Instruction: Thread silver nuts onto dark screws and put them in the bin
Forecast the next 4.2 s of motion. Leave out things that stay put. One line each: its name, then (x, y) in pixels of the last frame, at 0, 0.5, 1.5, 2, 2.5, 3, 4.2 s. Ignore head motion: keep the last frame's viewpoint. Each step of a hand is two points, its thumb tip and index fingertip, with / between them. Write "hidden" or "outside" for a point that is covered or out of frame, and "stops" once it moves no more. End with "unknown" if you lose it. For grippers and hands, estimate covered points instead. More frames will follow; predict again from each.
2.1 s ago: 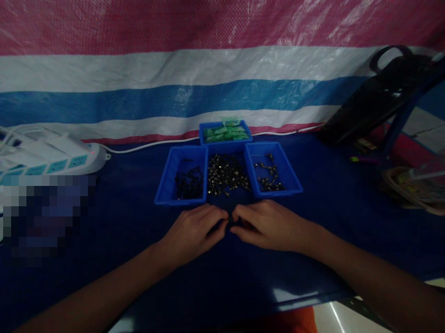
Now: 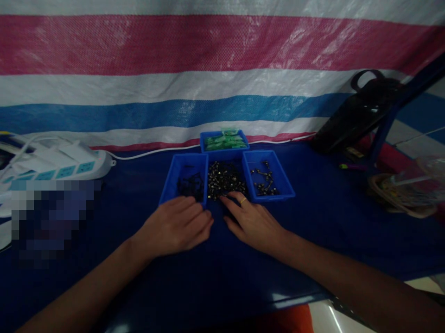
left hand: (207, 220)/(205, 219) (223, 238)/(214, 237) (220, 230)/(216, 229) (221, 230)/(217, 232) (221, 228)/(218, 230) (221, 226)/(223, 221) (220, 231)/(225, 222)
right hand: (228, 217)/(220, 197) (229, 216)/(222, 200) (234, 230)/(228, 228) (229, 230)/(229, 230) (231, 226)/(229, 227) (232, 221)/(227, 221) (229, 226)/(235, 240)

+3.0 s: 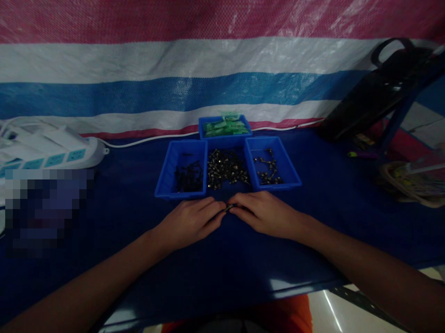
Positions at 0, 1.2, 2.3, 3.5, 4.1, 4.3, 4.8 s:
left hand: (221, 217)/(224, 211) (221, 221)/(226, 212) (223, 217)/(227, 210) (221, 220)/(233, 210) (223, 222)/(234, 206) (224, 223)/(235, 209) (223, 217)/(228, 212)
right hand: (233, 211)/(229, 211) (231, 216)/(237, 231) (234, 216)/(240, 220) (233, 216)/(235, 223) (230, 221)/(237, 221) (232, 218)/(239, 221) (237, 216)/(236, 216)

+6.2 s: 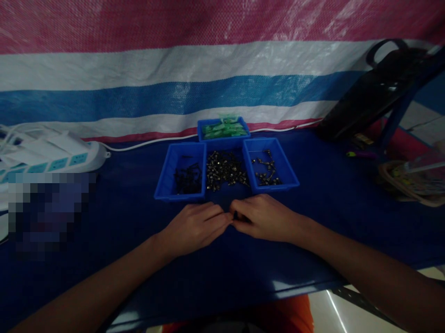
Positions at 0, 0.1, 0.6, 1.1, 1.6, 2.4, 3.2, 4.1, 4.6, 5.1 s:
silver nut: (228, 210) (228, 211) (227, 211) (231, 212) (230, 213) (229, 211) (257, 166) hidden hidden hidden
left hand: (226, 224)/(231, 219) (225, 224)/(230, 218) (222, 216)/(222, 218) (225, 217)/(225, 217) (224, 216)/(222, 220) (222, 216)/(226, 213) (222, 218)/(224, 211) (218, 212)/(216, 195) (215, 215)/(214, 215) (224, 219)/(226, 213)
right hand: (236, 222)/(238, 219) (236, 222)/(239, 220) (231, 221)/(229, 214) (237, 219)/(229, 216) (233, 220)/(228, 216) (232, 217)/(231, 214) (258, 171)/(255, 165) (231, 226)/(231, 222) (233, 216)/(229, 211) (233, 211)/(238, 222)

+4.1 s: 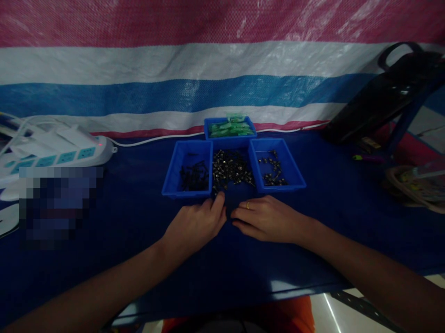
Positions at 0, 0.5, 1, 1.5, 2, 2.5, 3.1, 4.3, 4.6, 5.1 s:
left hand: (223, 210)/(221, 193) (220, 213)/(219, 213) (230, 218)/(231, 212) (229, 215)/(229, 209) (231, 218)/(231, 209) (231, 213)/(231, 208) (232, 216)/(230, 213) (231, 218)/(230, 211) (232, 221)/(232, 215) (229, 217)/(227, 216)
right hand: (237, 225)/(236, 221) (238, 215)/(234, 210) (239, 210)/(244, 221) (241, 210)/(241, 215) (242, 213)/(241, 218) (242, 210)/(245, 214) (240, 213)/(244, 216) (237, 215)/(241, 217) (236, 221)/(242, 222) (241, 216)/(240, 214)

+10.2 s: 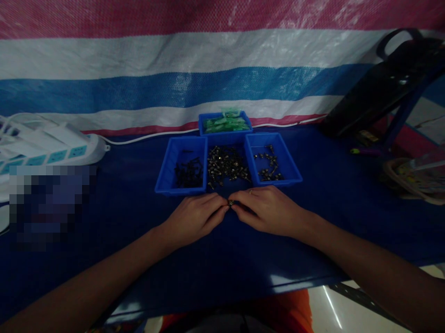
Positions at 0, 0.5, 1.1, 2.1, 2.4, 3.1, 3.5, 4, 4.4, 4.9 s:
silver nut: (230, 203) (234, 211) (230, 203) (234, 207) (234, 207) (231, 207) stops
right hand: (236, 208)/(232, 206) (236, 216)/(242, 216) (232, 214)/(233, 208) (238, 213)/(240, 211) (236, 213)/(236, 210) (235, 215)/(232, 210) (233, 216)/(232, 208) (235, 215)/(238, 214) (235, 213)/(238, 210) (234, 216)/(234, 209)

